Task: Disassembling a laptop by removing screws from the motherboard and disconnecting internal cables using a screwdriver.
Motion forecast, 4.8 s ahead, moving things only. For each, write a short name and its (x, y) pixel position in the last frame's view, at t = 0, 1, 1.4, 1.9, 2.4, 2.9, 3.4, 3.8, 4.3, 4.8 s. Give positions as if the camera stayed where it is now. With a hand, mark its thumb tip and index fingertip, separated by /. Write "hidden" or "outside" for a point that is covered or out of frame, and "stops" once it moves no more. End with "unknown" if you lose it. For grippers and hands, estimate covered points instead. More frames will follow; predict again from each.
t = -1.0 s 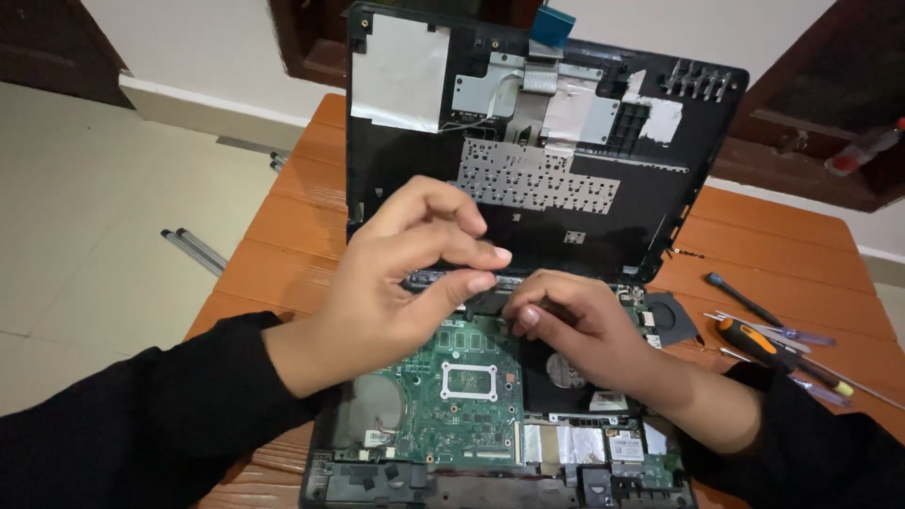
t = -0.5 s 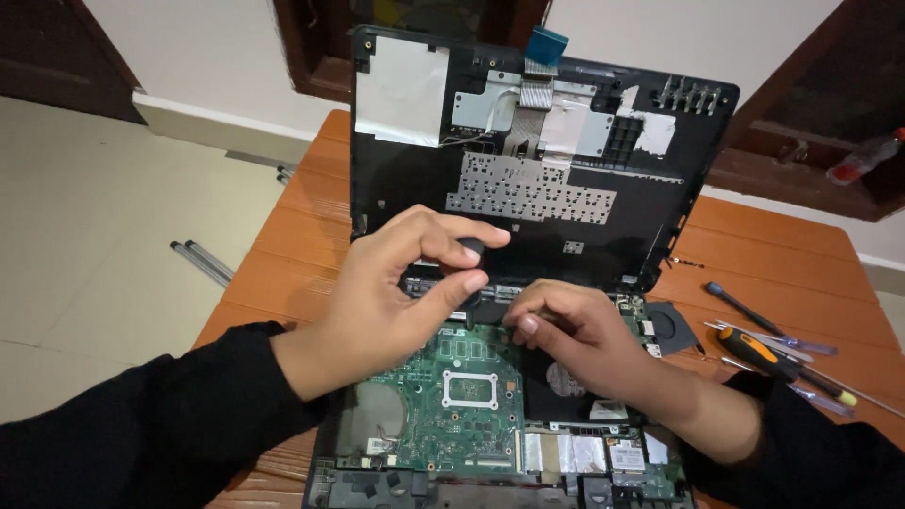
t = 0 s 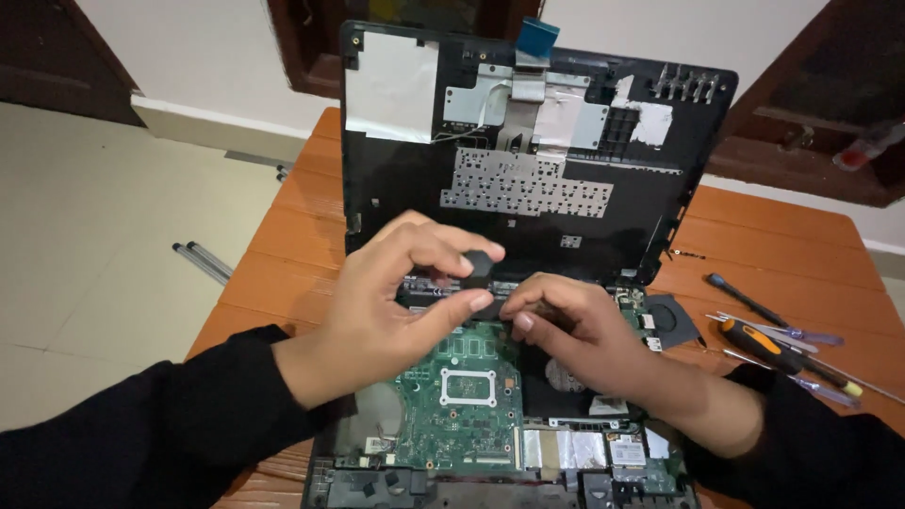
black-handled precision screwdriver: (478, 274) (572, 286) (560, 287) (561, 290) (550, 280) (529, 302) (533, 303) (539, 301) (545, 308) (562, 306)
left hand: (491, 297)/(466, 274) (385, 192)/(375, 165) (389, 195)/(379, 169) (391, 195)/(377, 169) (401, 201)/(384, 176) (449, 247)/(465, 232) (513, 317)/(558, 270) (509, 326)/(560, 266) (523, 341)/(563, 273) (465, 349)/(472, 359)
right hand: (519, 317)/(505, 317) (541, 322)/(540, 280) (533, 324)/(529, 281) (523, 323)/(530, 292) (510, 322)/(513, 303) (494, 333)/(519, 330) (502, 331)/(504, 313) (536, 315)/(510, 303) (514, 336)/(525, 299) (527, 334)/(538, 310)

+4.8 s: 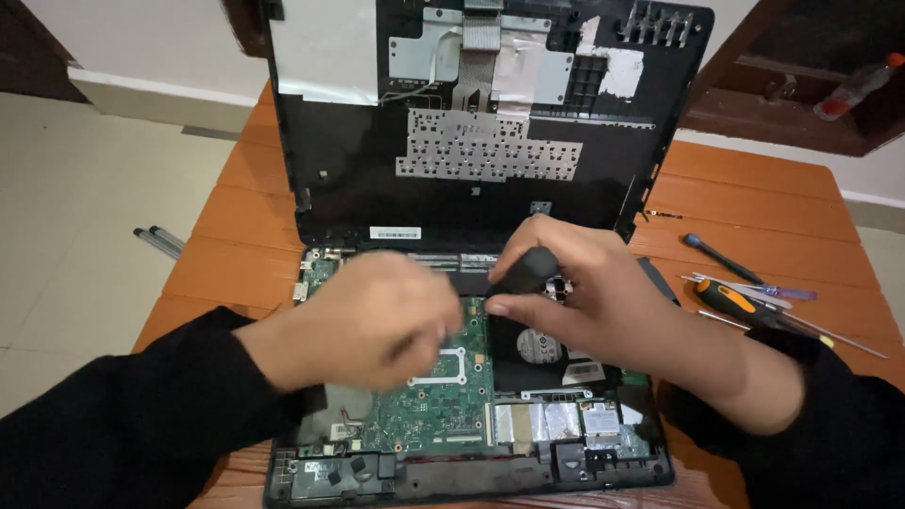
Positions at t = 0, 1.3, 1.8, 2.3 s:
black-handled precision screwdriver: (525, 276) (565, 249) stops
left hand: (426, 326)/(435, 336) (449, 392)/(443, 383) stops
right hand: (489, 308)/(500, 281) (512, 262)/(536, 261) (515, 283)/(539, 226) (519, 271)/(538, 253)

